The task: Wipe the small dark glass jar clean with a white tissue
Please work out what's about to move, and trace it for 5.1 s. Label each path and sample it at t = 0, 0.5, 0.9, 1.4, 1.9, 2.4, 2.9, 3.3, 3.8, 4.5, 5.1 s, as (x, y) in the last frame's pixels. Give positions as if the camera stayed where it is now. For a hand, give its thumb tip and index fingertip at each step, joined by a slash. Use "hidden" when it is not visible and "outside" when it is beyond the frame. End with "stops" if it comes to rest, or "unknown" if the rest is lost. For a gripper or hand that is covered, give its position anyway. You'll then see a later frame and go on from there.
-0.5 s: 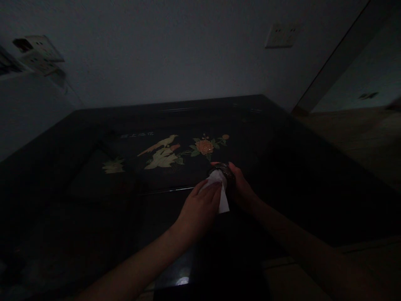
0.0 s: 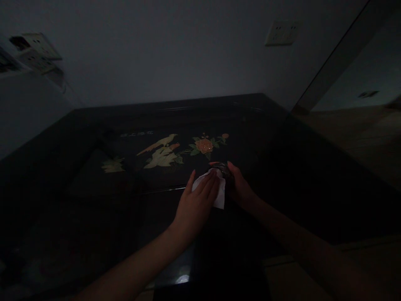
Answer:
left hand: (209, 194)/(221, 181) (214, 200)/(225, 191) (220, 194)/(223, 202) (212, 204)/(224, 190) (212, 194)/(219, 183) (212, 201)/(221, 194) (219, 195)/(224, 197) (213, 200)/(222, 190) (208, 194)/(219, 182) (218, 200)/(222, 203) (215, 202)/(222, 188)

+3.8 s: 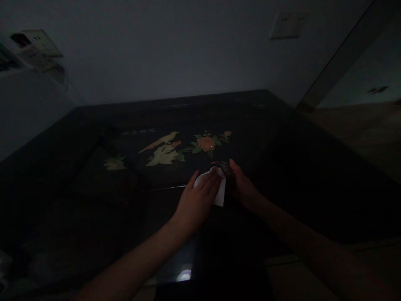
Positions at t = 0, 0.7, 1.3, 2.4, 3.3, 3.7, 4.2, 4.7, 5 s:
small dark glass jar: (222, 174) (221, 176) (221, 175) (222, 175) (221, 175) (220, 176) (223, 176) (216, 175) (214, 177)
left hand: (210, 192)/(222, 181) (221, 198)/(225, 201) (217, 200)/(225, 186) (220, 198)/(229, 196) (214, 195)/(221, 182) (218, 203)/(226, 192) (216, 202)/(227, 186) (212, 196)/(218, 185) (220, 204)/(225, 196)
right hand: (228, 159)/(211, 165) (228, 159)/(213, 166) (228, 159)/(212, 162) (228, 158)/(211, 163) (225, 160)/(210, 164) (224, 160)/(210, 167) (228, 158)/(207, 164) (223, 162)/(204, 170) (221, 167)/(207, 167)

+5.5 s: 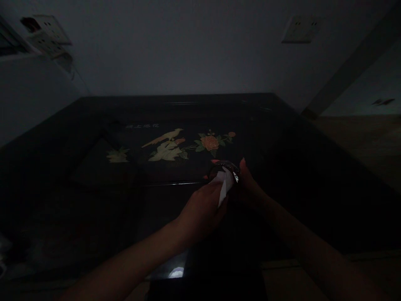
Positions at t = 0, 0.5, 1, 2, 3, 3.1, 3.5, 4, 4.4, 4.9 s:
white tissue: (224, 184) (221, 189) (226, 191) (225, 189) (228, 190) (228, 190) (226, 188) (229, 194) (232, 190) (227, 186)
left hand: (225, 197)/(232, 195) (220, 198)/(226, 183) (224, 200)/(231, 184) (223, 198)/(229, 183) (229, 208)/(233, 192) (228, 206)/(232, 189) (223, 197)/(227, 181) (225, 205)/(227, 192) (229, 209)/(234, 187) (224, 199)/(227, 181)
right hand: (238, 156)/(210, 163) (231, 160)/(215, 164) (232, 159)/(217, 166) (228, 162)/(212, 170) (229, 162)/(210, 167) (229, 162)/(211, 168) (227, 162)/(210, 169) (228, 162)/(210, 173) (230, 160)/(214, 170) (227, 164)/(213, 169)

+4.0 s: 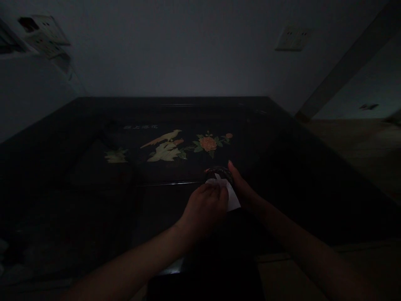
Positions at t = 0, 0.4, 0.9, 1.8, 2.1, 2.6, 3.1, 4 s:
white tissue: (227, 191) (229, 188) (225, 184) (224, 185) (226, 188) (222, 185) (226, 187) (226, 186)
left hand: (222, 202)/(224, 190) (226, 206)/(231, 185) (222, 197)/(225, 179) (224, 202)/(231, 184) (222, 200)/(228, 190) (218, 194)/(223, 179) (224, 204)/(231, 188) (225, 202)/(230, 183)

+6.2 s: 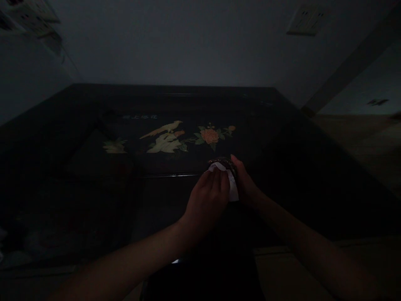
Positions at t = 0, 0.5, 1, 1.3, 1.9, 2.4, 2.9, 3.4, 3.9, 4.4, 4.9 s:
small dark glass jar: (223, 171) (225, 172) (226, 171) (224, 172) (223, 172) (224, 171) (224, 171) (227, 169) (229, 165) (225, 163) (227, 165)
white tissue: (226, 180) (228, 183) (230, 178) (227, 178) (228, 183) (230, 179) (227, 178) (228, 179) (213, 155) (206, 144) (216, 153)
left hand: (222, 187)/(225, 173) (225, 196)/(230, 186) (228, 192)/(232, 175) (223, 186)/(226, 171) (223, 190)/(225, 187) (229, 194)/(236, 186) (229, 190)/(231, 188) (222, 189)/(227, 185) (205, 162)/(213, 158) (205, 153)/(209, 147) (213, 164)/(219, 151)
right hand: (228, 155)/(212, 162) (230, 154)/(213, 162) (232, 153)/(215, 160) (230, 155)/(215, 161) (228, 156)/(215, 166) (234, 153)/(215, 161) (233, 154)/(216, 160) (233, 153)/(216, 163) (240, 149)/(222, 156) (239, 152)/(220, 156) (238, 154)/(225, 157)

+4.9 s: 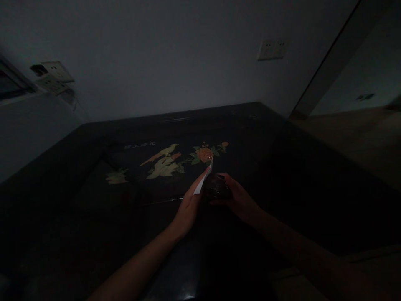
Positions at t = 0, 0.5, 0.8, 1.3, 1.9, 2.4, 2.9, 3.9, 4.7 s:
small dark glass jar: (217, 186) (222, 187) (222, 183) (217, 182) (214, 194) (205, 189) (184, 184) (195, 191) (195, 191)
white tissue: (204, 176) (208, 187) (203, 179) (198, 188) (186, 185) (186, 185) (200, 193) (206, 180) (199, 180)
left hand: (202, 187)/(208, 173) (219, 202)/(211, 172) (204, 186)/(206, 177) (193, 183)/(193, 170) (201, 181)/(219, 185) (192, 173)/(210, 178) (171, 172)/(185, 173) (193, 192)/(199, 184) (192, 188)/(196, 184)
right hand: (224, 175)/(215, 178) (228, 170)/(214, 178) (231, 167)/(216, 177) (229, 169)/(214, 175) (218, 189)/(211, 188) (211, 185)/(206, 176) (198, 186)/(201, 176) (210, 185)/(202, 178) (208, 219)/(196, 177)

